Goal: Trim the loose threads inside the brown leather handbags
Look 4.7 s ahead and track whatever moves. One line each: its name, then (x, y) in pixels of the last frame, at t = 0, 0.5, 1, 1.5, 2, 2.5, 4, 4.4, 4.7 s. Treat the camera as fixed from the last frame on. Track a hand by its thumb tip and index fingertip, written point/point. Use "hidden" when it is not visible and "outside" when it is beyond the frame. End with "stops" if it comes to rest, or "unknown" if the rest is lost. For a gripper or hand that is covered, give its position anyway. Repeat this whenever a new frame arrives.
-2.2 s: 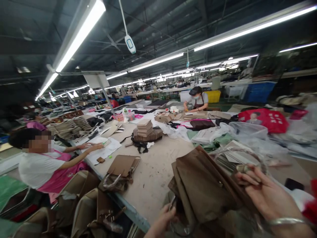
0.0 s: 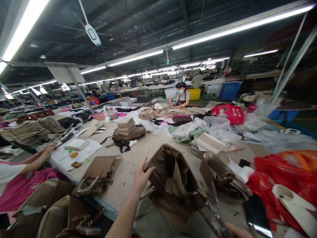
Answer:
brown leather handbag: (174, 185) (183, 190) (182, 189) (174, 186) (179, 189) (180, 193) (179, 192) (177, 191) (177, 191)
left hand: (153, 168)/(149, 158) (162, 175)/(163, 168) (163, 178)/(165, 169) (154, 175)/(157, 171) (155, 175)/(159, 172) (156, 176)/(159, 173) (154, 177)/(158, 173) (153, 175)/(156, 172) (155, 176)/(157, 170)

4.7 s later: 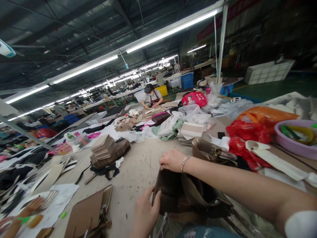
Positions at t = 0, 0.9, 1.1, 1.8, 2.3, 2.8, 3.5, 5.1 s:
brown leather handbag: (187, 195) (190, 190) (190, 190) (185, 192) (186, 190) (186, 188) (186, 187) (183, 179)
left hand: (160, 192)/(159, 184) (160, 174)/(160, 180) (160, 175)/(160, 182) (164, 163)/(165, 164) (164, 162)/(163, 163) (165, 157)/(167, 155) (166, 156)/(167, 159) (170, 165)/(171, 161)
right hand: (161, 168)/(164, 166) (167, 160)/(167, 156) (166, 159)/(167, 156) (165, 158)/(167, 155) (170, 155)/(172, 153) (169, 152)/(172, 151) (172, 159)/(170, 152) (201, 176)/(199, 171)

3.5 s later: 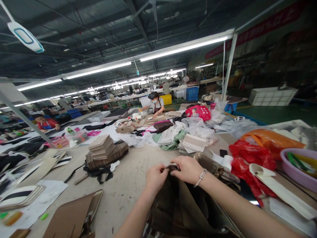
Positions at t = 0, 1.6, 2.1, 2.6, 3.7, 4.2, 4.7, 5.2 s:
brown leather handbag: (186, 208) (183, 197) (189, 217) (185, 216) (183, 213) stops
left hand: (167, 169)/(167, 172) (171, 179)/(171, 175) unknown
right hand: (173, 173)/(172, 165) (203, 198)/(201, 191) (224, 216)/(219, 216) (206, 187)/(207, 189) (205, 191)/(200, 182) (205, 184)/(204, 189) (205, 180)/(202, 185) (204, 180)/(199, 179)

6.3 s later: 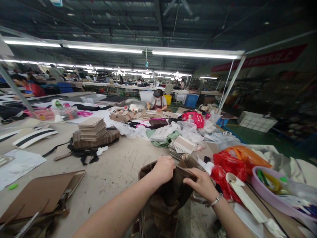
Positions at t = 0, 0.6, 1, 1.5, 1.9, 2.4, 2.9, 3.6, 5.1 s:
brown leather handbag: (164, 202) (164, 199) (163, 197) (163, 197) (163, 194) (165, 192) (164, 192) (165, 192) (169, 198)
left hand: (175, 167)/(172, 168) (173, 167)/(170, 168) (169, 162)/(166, 165) (169, 161)/(166, 164) (168, 162)/(164, 165) (164, 159)/(160, 162) (163, 158)/(159, 161) (153, 166)/(156, 154) (160, 164)/(158, 167)
right hand: (184, 178)/(184, 172) (179, 168)/(180, 172) (179, 167)/(183, 173) (178, 169)/(184, 175) (172, 163)/(176, 167) (174, 163)/(177, 167) (172, 164)/(175, 167) (168, 161)/(171, 163) (165, 165)/(167, 165)

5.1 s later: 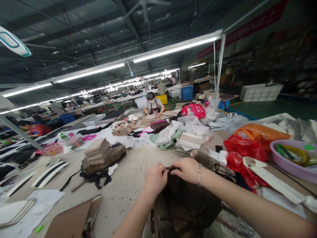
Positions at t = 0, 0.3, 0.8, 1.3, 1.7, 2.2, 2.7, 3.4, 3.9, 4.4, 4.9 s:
left hand: (166, 171)/(166, 175) (167, 172)/(166, 175) (165, 171)/(165, 173) (164, 170)/(165, 173) (164, 171)/(165, 174) (163, 175)/(163, 167) (165, 172)/(166, 171) (163, 168)/(163, 171) (164, 170)/(166, 167) stops

